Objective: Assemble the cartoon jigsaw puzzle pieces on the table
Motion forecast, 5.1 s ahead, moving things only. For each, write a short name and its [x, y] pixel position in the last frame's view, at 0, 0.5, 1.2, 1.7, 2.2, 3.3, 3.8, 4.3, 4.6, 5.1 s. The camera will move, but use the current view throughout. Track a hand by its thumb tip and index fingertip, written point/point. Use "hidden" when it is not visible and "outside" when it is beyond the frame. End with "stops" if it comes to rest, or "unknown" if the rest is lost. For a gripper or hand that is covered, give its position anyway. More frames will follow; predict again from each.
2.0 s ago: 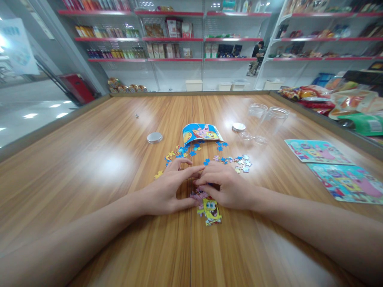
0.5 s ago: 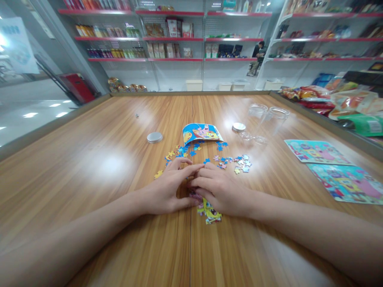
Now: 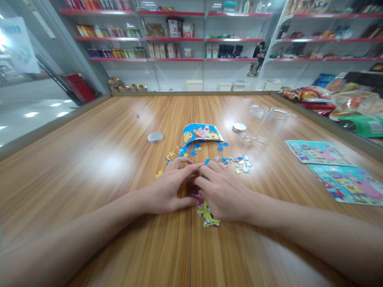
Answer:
assembled SpongeBob and Patrick puzzle section: [206, 209] [206, 209] [206, 210] [206, 209] [205, 200] [198, 201] [201, 204] [206, 201] [205, 201] [201, 204]
left hand: [199, 201]/[207, 169] [200, 201]/[206, 167] [200, 203]/[206, 167] [201, 201]/[207, 172] [197, 197]/[206, 173] [189, 194]/[200, 190] [190, 194]/[199, 191] [190, 194]/[195, 195] [190, 199]/[198, 193] [190, 199]/[204, 188]
right hand: [200, 195]/[198, 189] [203, 192]/[201, 185] [204, 193]/[201, 192] [202, 192]/[199, 190] [209, 188]/[212, 191] [203, 210]/[202, 210] [196, 208]/[201, 205] [199, 204]/[199, 203] [201, 204]/[200, 201] [210, 203]/[200, 208]

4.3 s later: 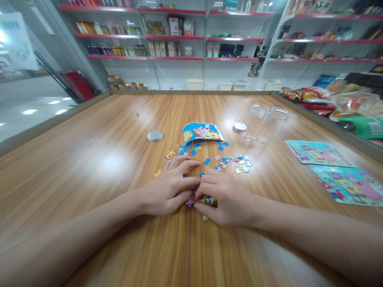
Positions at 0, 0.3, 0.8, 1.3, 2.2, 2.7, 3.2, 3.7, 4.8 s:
left hand: [190, 193]/[195, 194] [190, 199]/[197, 193] [190, 199]/[204, 188] [190, 193]/[197, 191] [186, 193]/[202, 191] [189, 195]/[201, 191] [189, 196]/[202, 192] [187, 179]/[200, 174] [192, 197]/[202, 197]
right hand: [198, 204]/[198, 202] [201, 203]/[199, 201] [210, 202]/[199, 208] [194, 205]/[198, 204] [212, 186]/[207, 192] [206, 190]/[202, 193] [205, 192]/[201, 194] [205, 178]/[204, 175] [210, 170]/[210, 169]

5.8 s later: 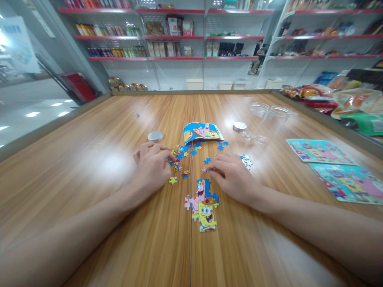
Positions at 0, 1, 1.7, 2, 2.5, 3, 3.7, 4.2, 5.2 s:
pink and blue puzzle piece: [204, 170] [203, 173] [201, 175] [201, 175] [200, 176] [200, 177] [200, 180] [200, 181] hidden
red and blue puzzle piece: [186, 175] [188, 173] [180, 163] hidden hidden hidden hidden hidden hidden
blue puzzle piece with pink edge: [177, 167] hidden hidden [179, 164] [190, 174] [191, 178] [193, 185] [194, 186] hidden
left hand: [166, 160]/[174, 160] [184, 168]/[183, 166] [178, 165]/[183, 160] [180, 164]/[180, 162] [187, 174]/[187, 173] [188, 177]/[189, 174] [192, 185]/[191, 182] [190, 186]/[192, 183] [196, 201]/[196, 184]
right hand: [210, 170]/[207, 172] [212, 173]/[205, 176] [213, 176]/[203, 175] [213, 176]/[203, 175] [211, 178]/[201, 177] [210, 180]/[201, 180] [208, 183]/[201, 183] stops

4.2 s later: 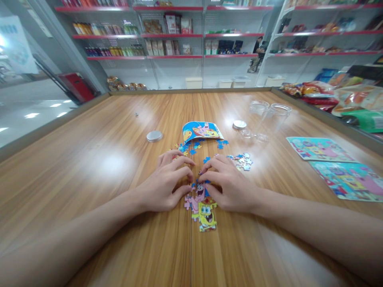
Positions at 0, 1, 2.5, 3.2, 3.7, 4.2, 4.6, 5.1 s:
pink and blue puzzle piece: [200, 180] hidden hidden [203, 170] stops
left hand: [189, 185]/[191, 183] [196, 201]/[195, 184] [196, 204]/[196, 185] [198, 192]/[193, 185] [193, 190]/[197, 187] [192, 187]/[196, 185] [191, 187]/[197, 190] [193, 188]/[197, 188]
right hand: [207, 184]/[200, 184] [207, 184]/[201, 183] [206, 191]/[201, 198] [207, 193]/[205, 191] [208, 193]/[204, 186] stops

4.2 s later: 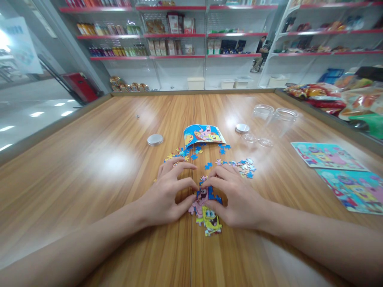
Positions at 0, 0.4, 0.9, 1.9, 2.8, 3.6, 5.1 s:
blue puzzle piece with pink edge: hidden hidden hidden [192, 194] [195, 202] [184, 214] hidden
pink puzzle piece: [219, 162] [219, 162] [219, 162] [219, 162] [219, 162] [219, 162] [216, 169]
left hand: [193, 194]/[197, 192] [192, 195]/[197, 198] [193, 196]/[198, 195] [192, 187]/[190, 191] [191, 204]/[196, 203] [180, 219]/[186, 218] [193, 211]/[211, 205]
right hand: [210, 201]/[204, 191] [209, 201]/[204, 191] [209, 201]/[205, 192] [209, 199]/[206, 192] [210, 197]/[207, 190] [210, 197]/[206, 190] [221, 169]/[222, 170]

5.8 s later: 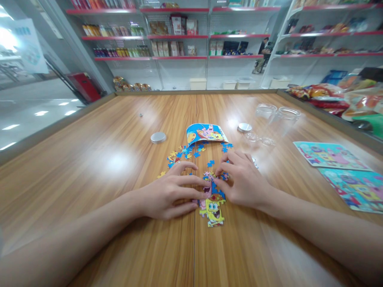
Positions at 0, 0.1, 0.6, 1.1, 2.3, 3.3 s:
pink puzzle piece: [214, 177] [213, 179] [205, 196] [201, 198] [197, 199] [196, 197]
left hand: [195, 204]/[212, 199] [195, 204]/[211, 198] [194, 205]/[207, 187] [192, 202]/[203, 198] [184, 233]/[202, 227] [189, 223]/[195, 219]
right hand: [218, 179]/[219, 176] [217, 181]/[219, 179] [212, 201]/[210, 198] [211, 200]/[209, 200] [214, 205]/[208, 208] [216, 207]/[208, 208]

